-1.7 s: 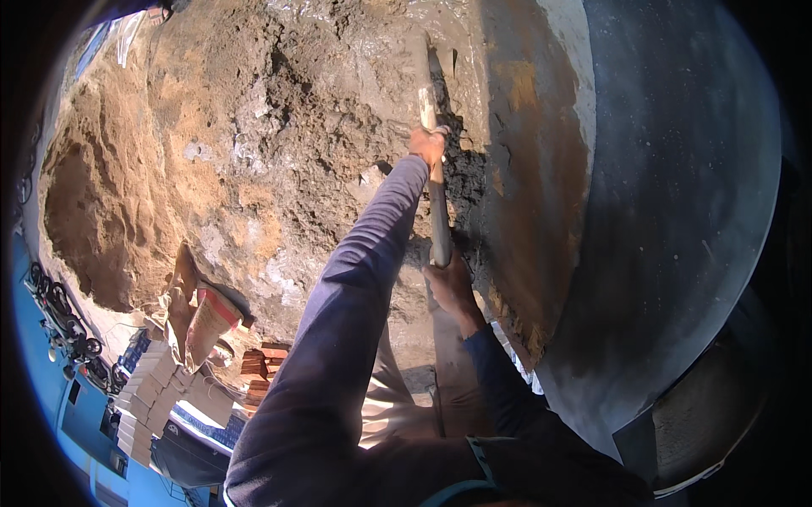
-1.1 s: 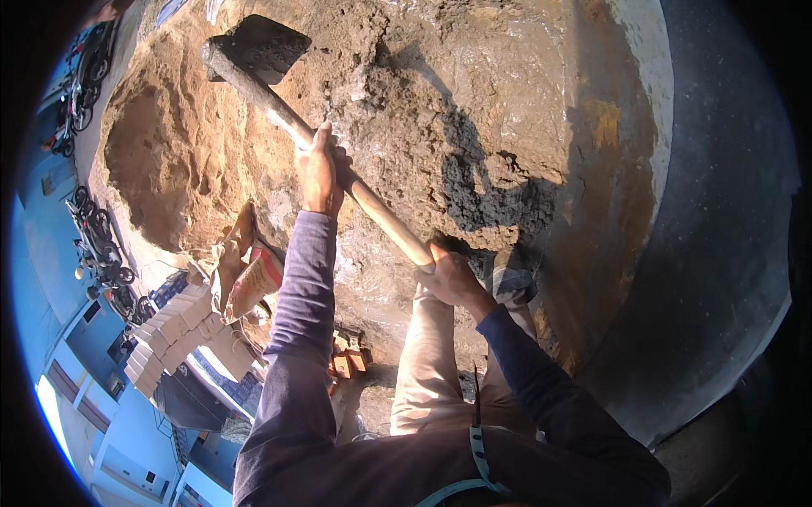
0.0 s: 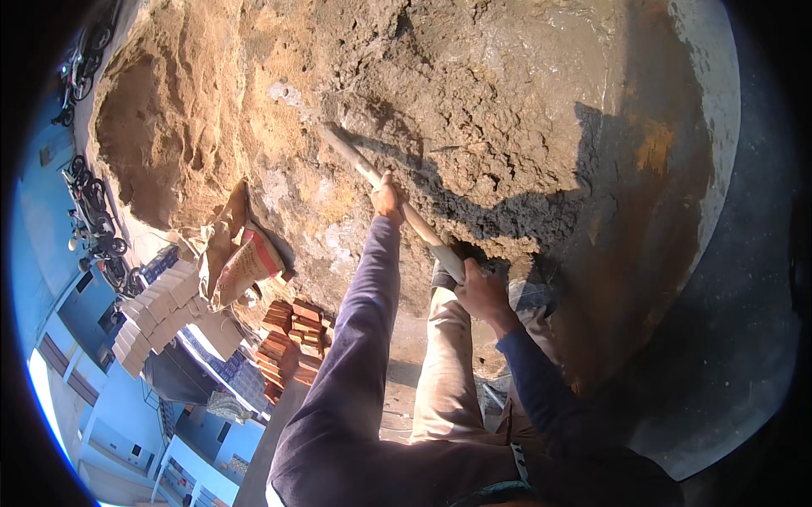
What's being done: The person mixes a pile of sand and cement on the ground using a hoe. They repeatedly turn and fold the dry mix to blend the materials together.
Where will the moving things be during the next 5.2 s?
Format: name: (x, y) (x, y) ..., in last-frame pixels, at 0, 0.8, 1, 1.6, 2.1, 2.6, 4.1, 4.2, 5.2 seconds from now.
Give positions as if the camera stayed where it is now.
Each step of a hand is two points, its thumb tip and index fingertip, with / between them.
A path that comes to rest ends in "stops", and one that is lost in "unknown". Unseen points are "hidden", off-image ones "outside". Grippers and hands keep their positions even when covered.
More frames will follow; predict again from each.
wooden-handled hoe: (373, 177) (380, 113) (462, 190) (444, 134) (451, 300) (473, 120) (568, 62) (574, 75) (504, 9)
left hand: (388, 171)/(392, 180) (418, 104)/(418, 116) (491, 207)/(493, 215) (437, 134)/(443, 139) (511, 342)/(506, 349) (509, 170)/(505, 173) (554, 96)/(540, 66) (553, 94)/(540, 74) (538, 66)/(514, 45)
right hand: (460, 290)/(468, 276) (482, 244)/(492, 230) (530, 340)/(540, 329) (483, 293)/(495, 280) (518, 450)/(532, 440) (475, 313)/(487, 299) (535, 177)/(539, 176) (531, 183)/(536, 183) (524, 137)/(527, 138)

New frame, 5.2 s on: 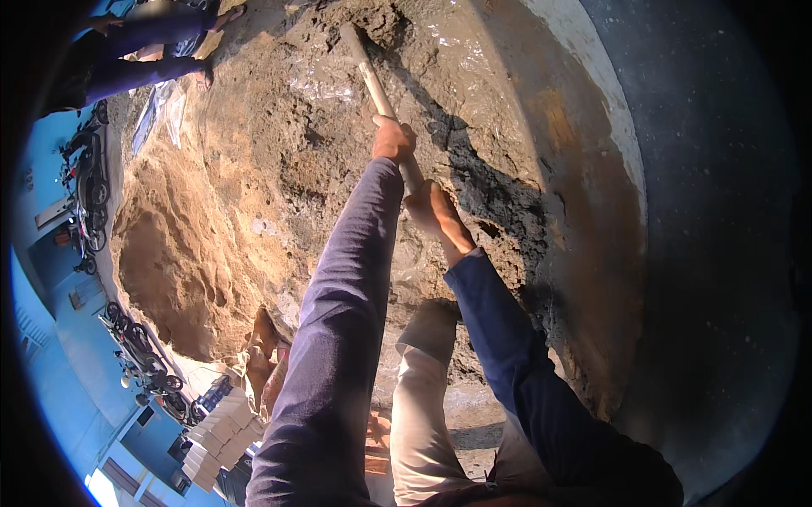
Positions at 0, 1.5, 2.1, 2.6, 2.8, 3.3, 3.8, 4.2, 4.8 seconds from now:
wooden-handled hoe: (381, 99) (435, 143) (435, 48) (467, 62) (468, 101) (411, 235) (444, 298) (437, 196) (478, 133)
left hand: (442, 126)/(416, 119) (438, 191)/(449, 201) (420, 222)/(414, 202) (412, 279)/(417, 271) (444, 211)/(449, 213) (457, 274)/(461, 281) (466, 314)/(469, 315) (460, 205)/(459, 215) (493, 135)/(486, 144)
right hand: (443, 197)/(453, 195) (445, 273)/(465, 271) (462, 160)/(480, 157) (483, 128)/(489, 151) (473, 187)/(490, 194) (483, 373)/(482, 375) (475, 447)/(489, 439) (472, 365)/(488, 351) (494, 321)/(511, 309)

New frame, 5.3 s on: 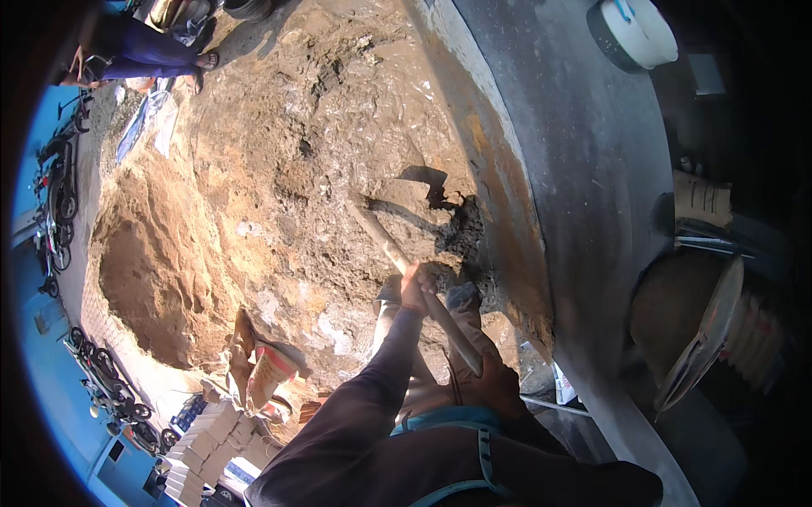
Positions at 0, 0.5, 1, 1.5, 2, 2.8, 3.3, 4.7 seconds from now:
wooden-handled hoe: (403, 264) (333, 295) (331, 311) (330, 325) (321, 315) (330, 338) (339, 337) (328, 318)
left hand: (423, 261)/(424, 271) (308, 273)/(312, 281) (305, 335)/(310, 337) (307, 336)/(312, 336) (297, 316)/(302, 319) (311, 343)/(314, 339) (308, 351)/(312, 354) (308, 313)/(310, 321)
right hand: (472, 371)/(486, 359) (594, 200)/(625, 178) (586, 181)/(620, 160) (581, 176)/(618, 156) (585, 184)/(621, 162) (587, 178)/(624, 154) (574, 183)/(615, 152) (588, 203)/(632, 169)

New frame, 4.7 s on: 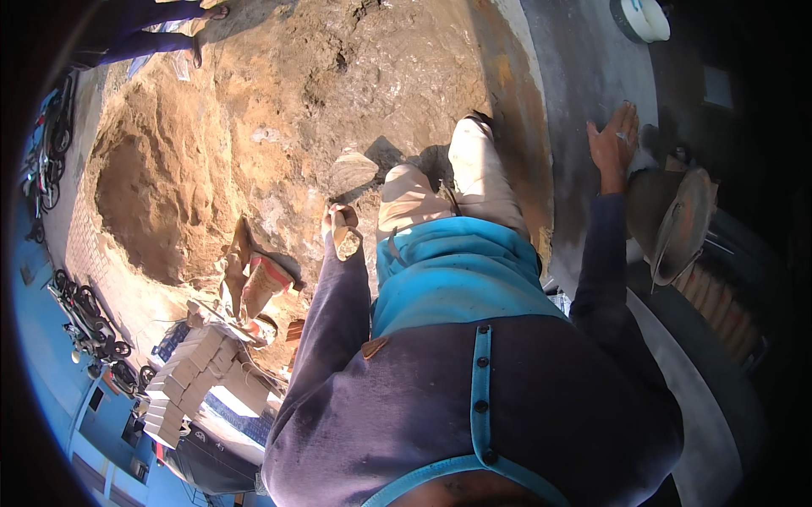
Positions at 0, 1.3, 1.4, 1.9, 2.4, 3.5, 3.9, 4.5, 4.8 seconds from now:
wooden-handled hoe: (344, 209) (413, 191) (417, 193) (375, 166) (242, 192) (285, 109) (395, 84) (373, 65) (393, 62)
left hand: (323, 205)/(327, 210) (374, 217)/(383, 212) (389, 214)/(398, 209) (371, 178)/(378, 175) (252, 168)/(259, 174) (295, 104)/(299, 111) (401, 63)/(407, 63) (380, 60)/(384, 66) (401, 38)/(408, 41)
right hand: (594, 124)/(629, 106) outside outside (395, 86)/(381, 73) (322, 136)/(319, 130) (378, 79)/(380, 72) (501, 42)/(502, 35) (458, 64)/(465, 56) (511, 58)/(510, 50)

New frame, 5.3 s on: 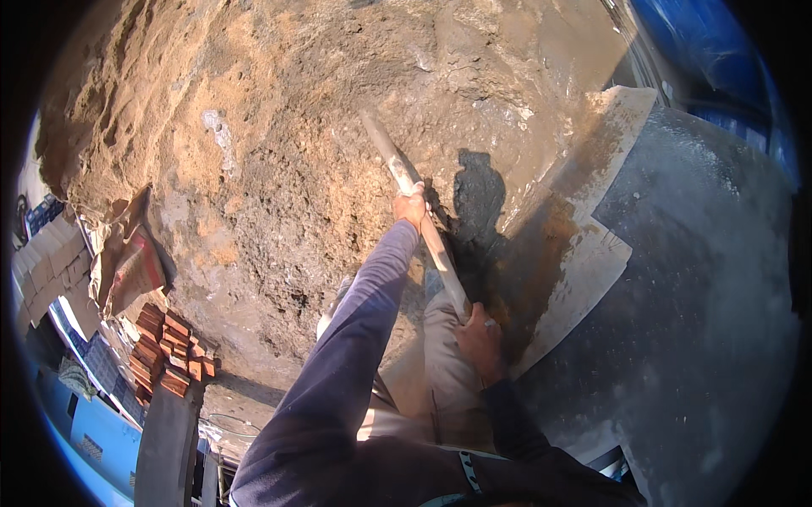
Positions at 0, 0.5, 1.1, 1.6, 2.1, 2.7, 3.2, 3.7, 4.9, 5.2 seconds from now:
wooden-handled hoe: (407, 188) (413, 113) (445, 239) (472, 124) (520, 130) (491, 232) (562, 148) (492, 238) (434, 127) (438, 304)
left hand: (422, 181)/(420, 187) (461, 142)/(455, 149) (478, 256)/(476, 263) (499, 132)/(491, 137) (568, 188)/(555, 188) (512, 256)/(504, 267) (555, 158)/(543, 150) (509, 265)/(501, 271) (440, 128)/(431, 140) (458, 324)/(454, 332)
right hand: (459, 325)/(473, 314) (479, 307)/(491, 288) (483, 380)/(496, 362) (485, 280)/(496, 267) (489, 314)/(501, 302) (473, 384)/(479, 377) (499, 236)/(501, 239) (452, 399)/(462, 373) (425, 307)/(431, 290) (416, 447)/(422, 432)

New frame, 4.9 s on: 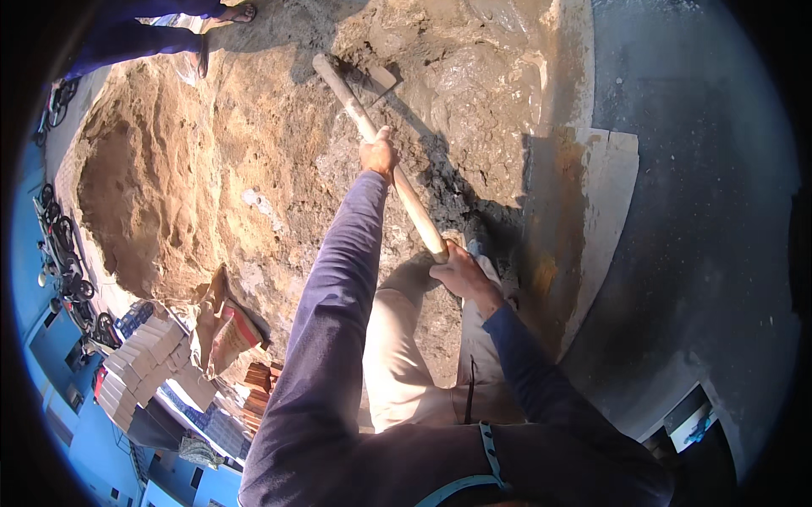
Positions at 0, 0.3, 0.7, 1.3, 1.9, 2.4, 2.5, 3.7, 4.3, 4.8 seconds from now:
wooden-handled hoe: (369, 133) (450, 273) (494, 140) (479, 134) (381, 266) (405, 288) (412, 294) (301, 166) (307, 176) (383, 261)
left hand: (381, 131)/(380, 143) (476, 285)/(476, 294) (487, 153)/(480, 161) (503, 150)/(501, 153) (403, 274)/(404, 280) (424, 285)/(426, 291) (435, 298)/(437, 302) (316, 166)/(312, 175) (336, 189)/(331, 194) (401, 279)/(402, 279)
right hand: (436, 279)/(442, 264) (481, 423)/(487, 407) (452, 289)/(460, 282) (480, 289)/(490, 276) (444, 405)/(453, 384) (477, 405)/(486, 387) (486, 415)/(494, 399) (371, 272)/(381, 257) (398, 303)/(406, 279) (443, 381)/(450, 366)

